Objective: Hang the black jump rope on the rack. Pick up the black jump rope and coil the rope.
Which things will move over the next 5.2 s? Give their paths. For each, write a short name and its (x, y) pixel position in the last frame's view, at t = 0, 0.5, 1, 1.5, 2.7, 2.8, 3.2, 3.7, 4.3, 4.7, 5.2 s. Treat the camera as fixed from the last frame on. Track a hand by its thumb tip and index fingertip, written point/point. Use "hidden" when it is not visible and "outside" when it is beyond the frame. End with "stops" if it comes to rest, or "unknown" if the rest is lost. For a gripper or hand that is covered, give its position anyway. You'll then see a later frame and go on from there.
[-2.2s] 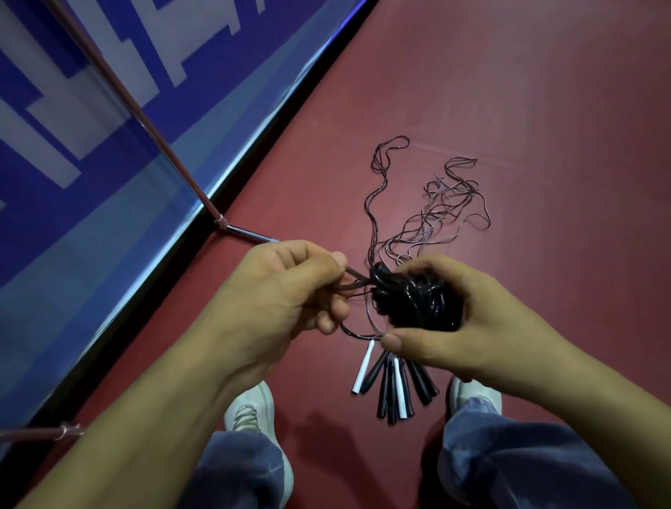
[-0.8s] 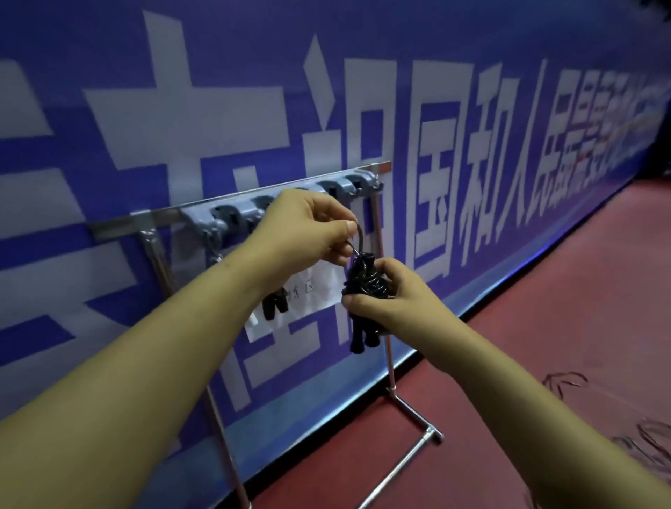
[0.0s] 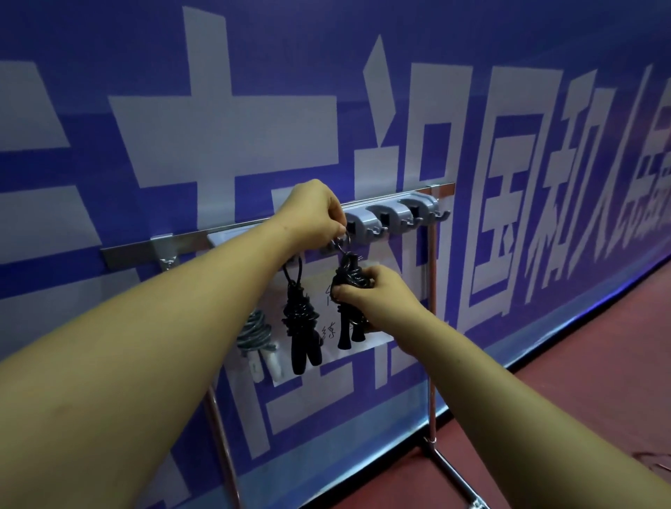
left hand: (341, 229)/(344, 228) (335, 237)/(340, 241) (471, 378)/(448, 398) outside outside outside outside outside outside outside outside
right hand: (334, 290)/(344, 282) (341, 307)/(360, 283) (519, 429)/(520, 443) outside outside outside outside outside outside outside outside

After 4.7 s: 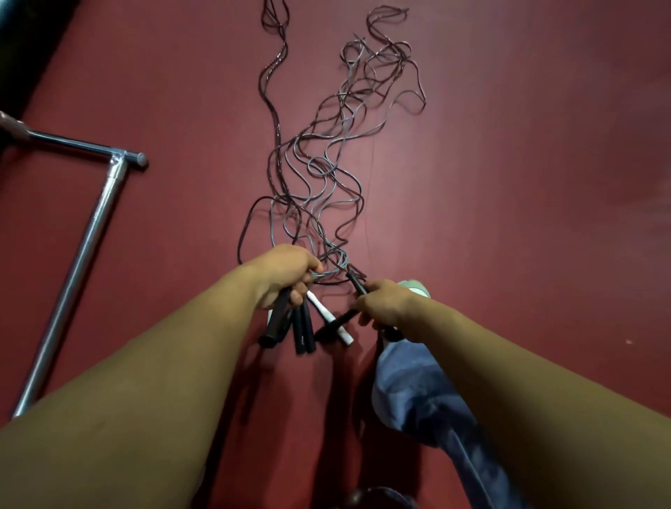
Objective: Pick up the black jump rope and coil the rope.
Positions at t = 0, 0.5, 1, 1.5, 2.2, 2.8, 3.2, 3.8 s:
black jump rope: (359, 288) (380, 287) (273, 472) (221, 388) hidden hidden hidden hidden
jump rope with black handle: (335, 325) (352, 359) stops
left hand: (311, 270)/(319, 271) (294, 213)/(278, 225) (258, 223)/(295, 224) (262, 229)/(257, 233) outside (13, 288)/(257, 127) (175, 215)/(187, 230) (184, 40)/(217, 146)
right hand: (358, 302)/(354, 303) (369, 300)/(345, 300) (204, 205)/(256, 263) (244, 342)/(242, 277) (243, 371)/(300, 379) (166, 317)/(202, 380) (231, 330)/(282, 440) (249, 169)/(242, 215)

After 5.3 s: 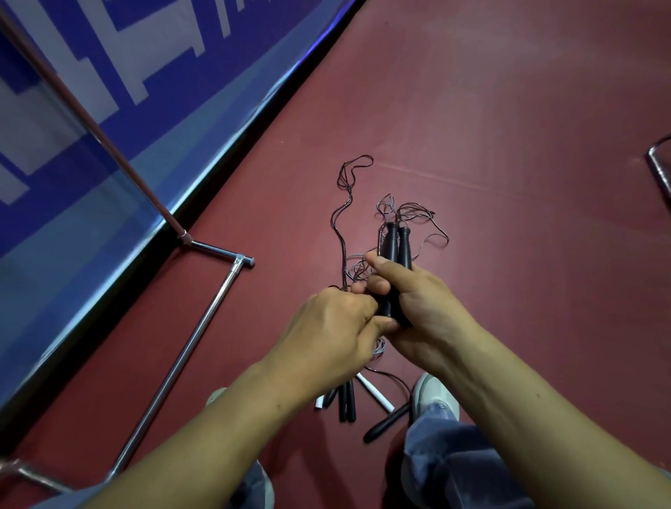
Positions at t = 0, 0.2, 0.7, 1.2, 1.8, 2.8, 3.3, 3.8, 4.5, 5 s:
black jump rope: (394, 262) (427, 242) (378, 274) (409, 261) (353, 314) (350, 368) (359, 310) (379, 288) (374, 279) (374, 342)
left hand: (392, 318)/(366, 334) (395, 315)/(354, 334) (363, 290)/(359, 290) (381, 318)/(361, 333) (334, 272)/(334, 278) (365, 354)/(360, 341) (347, 307)/(359, 328) (359, 322)/(368, 337) (374, 269)/(353, 325) (368, 339)/(360, 335)
right hand: (367, 254)/(365, 256) (394, 236)/(390, 234) (366, 277)/(383, 303) (396, 269)/(397, 286) (338, 352)/(364, 347) (354, 384)/(359, 362) (340, 336)/(352, 297) (361, 311)/(387, 296) (370, 302)/(387, 285) (379, 360)/(381, 341)

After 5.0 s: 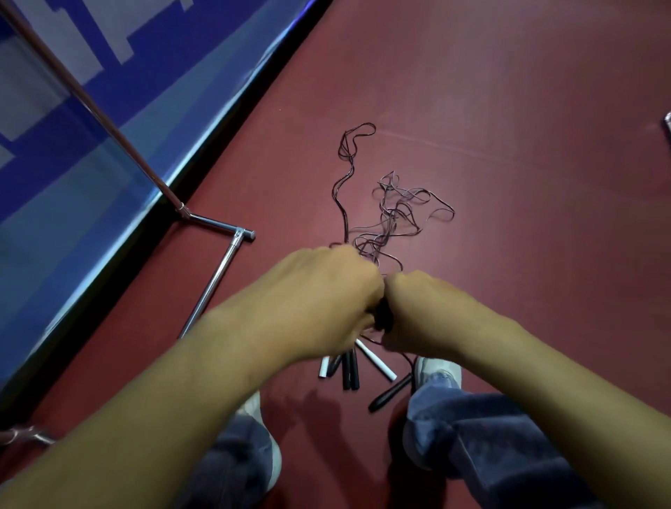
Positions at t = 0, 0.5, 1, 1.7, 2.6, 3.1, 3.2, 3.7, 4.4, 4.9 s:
black jump rope: (382, 310) (363, 277) (387, 301) (410, 237) (379, 263) (390, 287) (378, 325) (383, 271) (368, 311) (377, 257)
left hand: (376, 305)/(367, 301) (349, 280)/(342, 298) (372, 302)/(365, 305) (377, 295)/(364, 322) (355, 252)/(347, 291) (375, 289)/(358, 292) (373, 311)/(371, 306) (356, 281)/(345, 320) (362, 301)/(350, 292) (348, 243)/(340, 292)
right hand: (385, 328)/(387, 309) (354, 301)/(372, 283) (389, 324)/(386, 303) (399, 269)/(416, 255) (374, 308)/(366, 281) (413, 310)/(419, 292) (396, 334)/(389, 315) (365, 308)/(377, 286) (372, 331)/(364, 307) (366, 298)/(355, 274)

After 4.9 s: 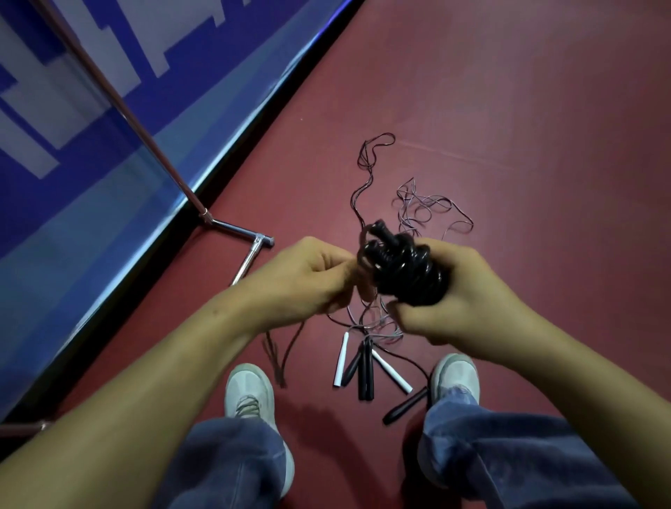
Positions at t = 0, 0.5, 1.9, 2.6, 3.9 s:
black jump rope: (407, 269) (411, 296) (409, 254) (408, 279) (421, 300)
left hand: (379, 255)/(370, 303) (378, 298)/(365, 304) (384, 301)/(373, 321) (391, 330)/(357, 341) (390, 315)/(370, 326)
right hand: (394, 309)/(384, 285) (417, 326)/(396, 286) (397, 294)/(391, 240) (406, 308)/(406, 268) (430, 322)/(429, 299)

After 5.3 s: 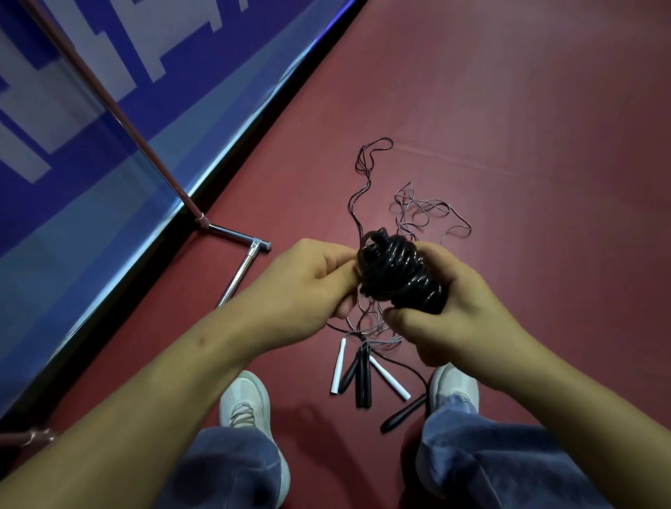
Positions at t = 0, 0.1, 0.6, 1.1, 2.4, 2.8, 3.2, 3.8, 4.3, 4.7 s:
black jump rope: (399, 273) (397, 273) (391, 274) (393, 256) (406, 254) (411, 254) (385, 294) (406, 256) (413, 251) (425, 244)
left hand: (370, 257)/(358, 299) (365, 265)/(358, 303) (394, 288)/(389, 296) (407, 301)/(411, 267) (360, 268)/(343, 297) (371, 289)/(389, 253) (370, 252)/(357, 279) (327, 201)/(359, 228) (373, 268)/(379, 268) (388, 277)/(396, 268)
right hand: (388, 316)/(380, 265) (388, 314)/(378, 241) (378, 311)/(384, 247) (387, 262)/(389, 207) (390, 284)/(389, 229) (399, 287)/(393, 244) (381, 326)/(360, 271) (385, 300)/(381, 248) (392, 283)/(393, 247) (402, 272)/(402, 231)

